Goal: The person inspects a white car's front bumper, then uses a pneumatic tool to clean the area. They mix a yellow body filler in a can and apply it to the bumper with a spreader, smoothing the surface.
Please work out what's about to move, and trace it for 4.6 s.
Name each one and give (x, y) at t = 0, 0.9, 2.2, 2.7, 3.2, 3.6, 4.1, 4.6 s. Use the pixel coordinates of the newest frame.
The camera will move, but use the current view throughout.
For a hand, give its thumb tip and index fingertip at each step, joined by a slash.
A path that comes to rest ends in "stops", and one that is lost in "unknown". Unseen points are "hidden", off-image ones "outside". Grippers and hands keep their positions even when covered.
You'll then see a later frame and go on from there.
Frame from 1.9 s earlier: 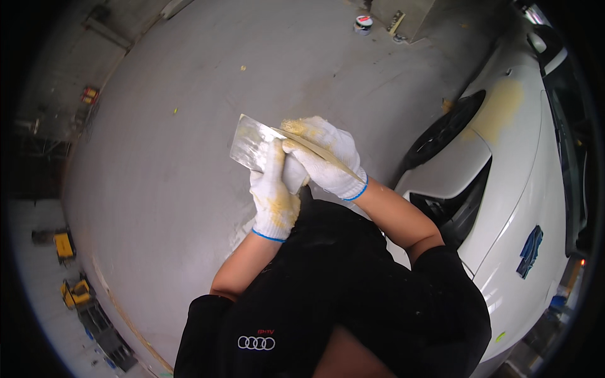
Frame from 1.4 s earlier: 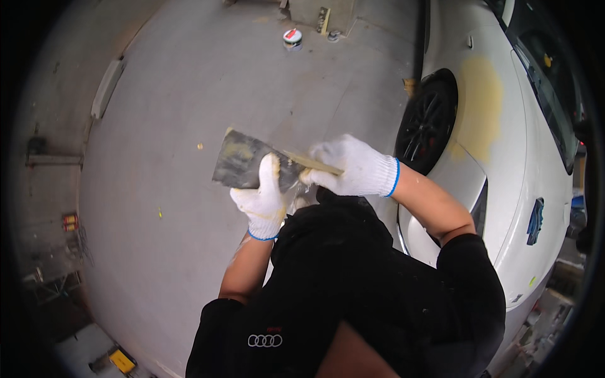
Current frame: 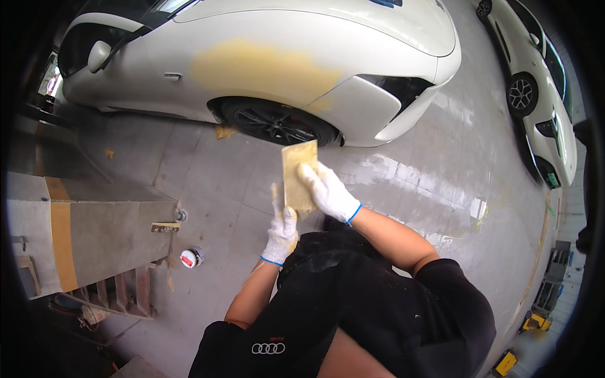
gray metal scraper: (283, 203) (310, 143) (312, 131) (312, 136) (312, 142) (322, 174) (314, 162) (299, 145)
yellow filler-coated spreader: (300, 175) (403, 143) (386, 130) (382, 135) (389, 140) (384, 138) (378, 136) (371, 134)
white car front bumper: (364, 112) (359, 114) (343, 115) (342, 121) (346, 126) (357, 152) (349, 132) (344, 127)
left hand: (288, 206)/(279, 188) (298, 124)/(302, 121) (289, 115)/(306, 113) (289, 120)/(305, 120) (295, 127)/(308, 132) (307, 161)/(320, 163) (293, 139)/(309, 142) (289, 128)/(302, 133)
right hand: (301, 172)/(296, 165) (398, 118)/(400, 105) (371, 96)/(371, 95) (370, 109)/(371, 110) (371, 113)/(372, 109) (384, 147)/(384, 145) (365, 124)/(367, 120) (369, 113)/(371, 97)

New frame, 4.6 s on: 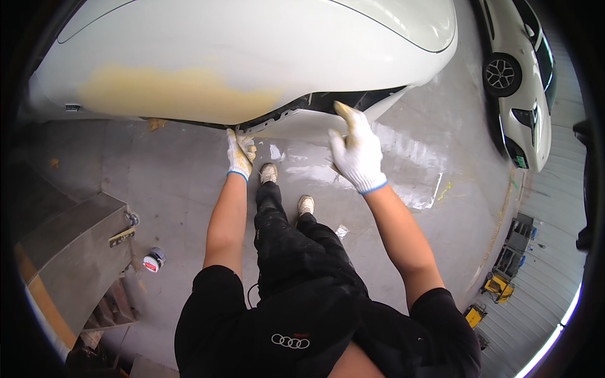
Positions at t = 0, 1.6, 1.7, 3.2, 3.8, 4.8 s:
gray metal scraper: (242, 148) (489, 163) (488, 160) (538, 157) (540, 184) (532, 204)
yellow filler-coated spreader: (337, 168) (488, 208) (493, 206) (532, 178) (532, 200) (537, 208)
white car front bumper: (298, 121) (476, 125) (476, 125) (476, 125) (476, 125) hidden
left hand: (228, 129)/(245, 131) (495, 168)/(482, 180) (497, 149)/(489, 166) (538, 162)/(538, 159) (542, 185)/(538, 184) (532, 203)/(530, 206)
right hand: (335, 135)/(341, 110) (491, 208)/(486, 203) (497, 207)/(492, 201) (532, 175)/(529, 174) (533, 198)/(529, 196) (536, 210)/(538, 209)

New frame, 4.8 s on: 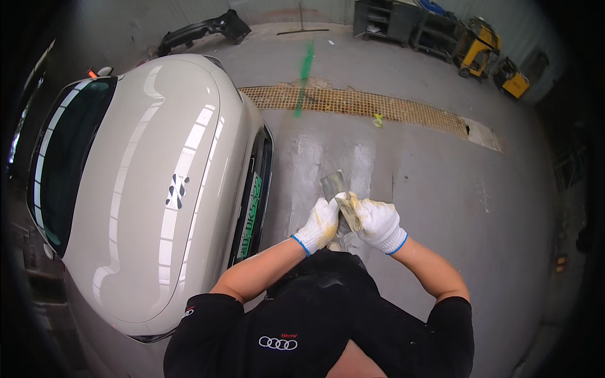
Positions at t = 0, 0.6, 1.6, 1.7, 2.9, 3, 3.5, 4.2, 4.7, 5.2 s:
gray metal scraper: (335, 189) (324, 60) (230, 18) (231, 18) (159, 30) (155, 34) (132, 48) (121, 54) (113, 61) (108, 58)
yellow filler-coated spreader: (349, 213) (340, 60) (238, 15) (235, 15) (164, 24) (160, 29) (136, 41) (125, 48) (114, 56) (112, 54)
left hand: (330, 195)/(343, 201) (328, 60)/(335, 68) (231, 17)/(237, 17) (230, 16)/(235, 16) (158, 29)/(161, 30) (155, 32)/(158, 33) (132, 47)/(134, 47) (122, 52)/(125, 51) (115, 59)/(115, 59) (109, 57)/(110, 58)
right hand: (357, 216)/(354, 199) (335, 63)/(332, 55) (240, 15)/(232, 13) (237, 14)/(229, 13) (161, 27)/(161, 27) (158, 31)/(159, 31) (135, 43)/(135, 43) (124, 50)/(124, 50) (114, 57)/(114, 57) (111, 55)/(111, 56)

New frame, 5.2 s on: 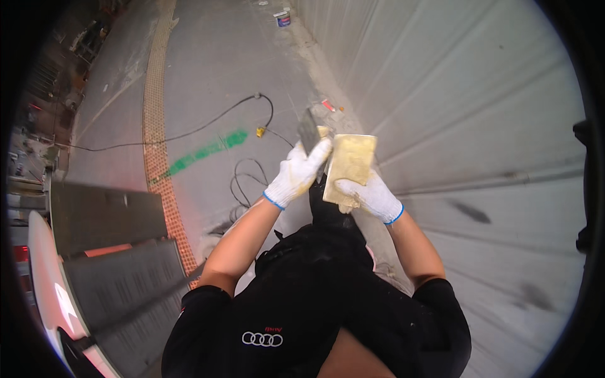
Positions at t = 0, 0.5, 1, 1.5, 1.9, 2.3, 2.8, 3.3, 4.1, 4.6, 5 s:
gray metal scraper: (310, 137) (280, 49) (271, 3) (258, 13) (278, 21) (281, 20) (249, 34) (242, 52) hidden hidden (279, 27)
yellow filler-coated spreader: (349, 170) (290, 16) outside (292, 17) (289, 19) (288, 19) (255, 29) (253, 31) (273, 26) (274, 28) (275, 19)
round metal can lid with tube on top: (282, 13) (282, 13) (282, 13) (282, 13) (282, 13) (277, 17) (252, 30) (246, 49) stops
left hand: (322, 151)/(319, 145) (283, 38)/(282, 39) outside/(283, 4) (256, 9)/(256, 15) (276, 19)/(275, 22) (279, 20)/(277, 21) (247, 33)/(248, 36) (236, 49)/(237, 52) (273, 32)/(272, 33) (273, 32)/(271, 33) (277, 29)/(277, 28)
right hand: (341, 181)/(335, 168) (289, 16)/(284, 20) outside (290, 16)/(292, 19) (287, 19)/(291, 21) (287, 20)/(289, 21) (258, 30)/(259, 30) (257, 31)/(259, 30) (276, 25)/(275, 26) (277, 27)/(277, 29) (277, 18)/(276, 19)

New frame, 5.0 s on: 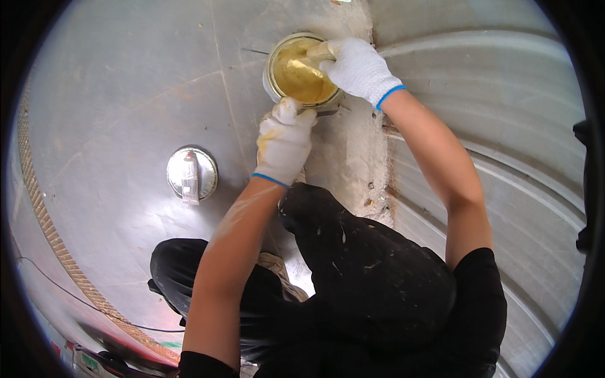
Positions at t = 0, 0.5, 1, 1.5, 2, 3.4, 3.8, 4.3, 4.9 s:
gray metal scraper: (321, 113) (338, 121) (355, 129) (372, 138) (333, 139) (331, 121) (307, 144) (294, 128) (303, 120)
yellow filler-coated spreader: (314, 59) (306, 60) (297, 83) (327, 73) (313, 97) (282, 102) (295, 73) (274, 92) (262, 96)
can of yellow body filler: (302, 72) (306, 77) (312, 77) (325, 90) (324, 95) (296, 91) (287, 90) (291, 91) (281, 84)
left hand: (312, 124)/(314, 115) (307, 145)/(303, 140) (308, 150)/(304, 145) (352, 141)/(352, 136) (320, 145)/(320, 138) (324, 133)/(325, 122) (293, 146)/(295, 134) (289, 138)/(287, 131) (300, 128)/(297, 124)
right hand: (325, 62)/(316, 51) (312, 68)/(309, 66) (305, 89)/(300, 90) (334, 71)/(327, 64) (316, 109)/(315, 106) (295, 106)/(290, 106) (304, 83)/(304, 80) (276, 102)/(276, 102) (275, 98)/(274, 99)

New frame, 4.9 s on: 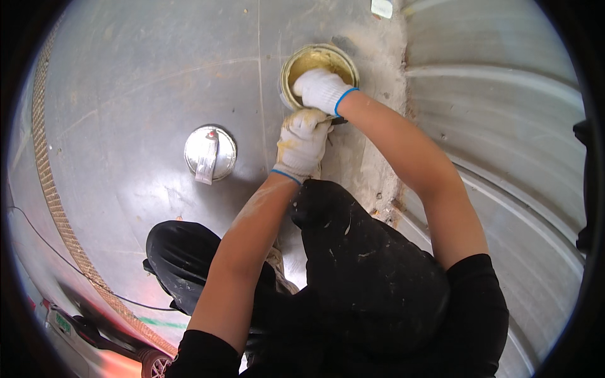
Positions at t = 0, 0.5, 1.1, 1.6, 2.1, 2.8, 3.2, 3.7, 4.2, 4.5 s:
gray metal scraper: (335, 121) (355, 121) (344, 131) (305, 170) (305, 119) (281, 82) (257, 74) (244, 69) (221, 67) (223, 76)
yellow filler-coated spreader: (297, 89) (316, 68) (279, 82) (304, 92) (285, 56) (313, 56) (296, 57) (276, 60) (290, 59) (294, 60)
can of yellow body filler: (319, 80) (313, 79) (282, 83) (282, 98) (263, 69) (244, 78) stops
left hand: (330, 129)/(328, 124) (350, 130)/(348, 118) (342, 138)/(337, 131) (308, 173)/(306, 160) (294, 123)/(296, 105) (265, 82)/(265, 72) (238, 81)/(238, 62) (240, 74)/(236, 72) (210, 73)/(213, 69) (204, 83)/(206, 74)
right hand: (309, 94)/(307, 94) (325, 72)/(325, 70) (285, 83)/(291, 83) (316, 90)/(309, 79) (286, 66)/(290, 62) (336, 80)/(333, 58) (337, 74)/(316, 67) (324, 74)/(296, 70) (310, 61)/(290, 58) (317, 68)/(299, 62)

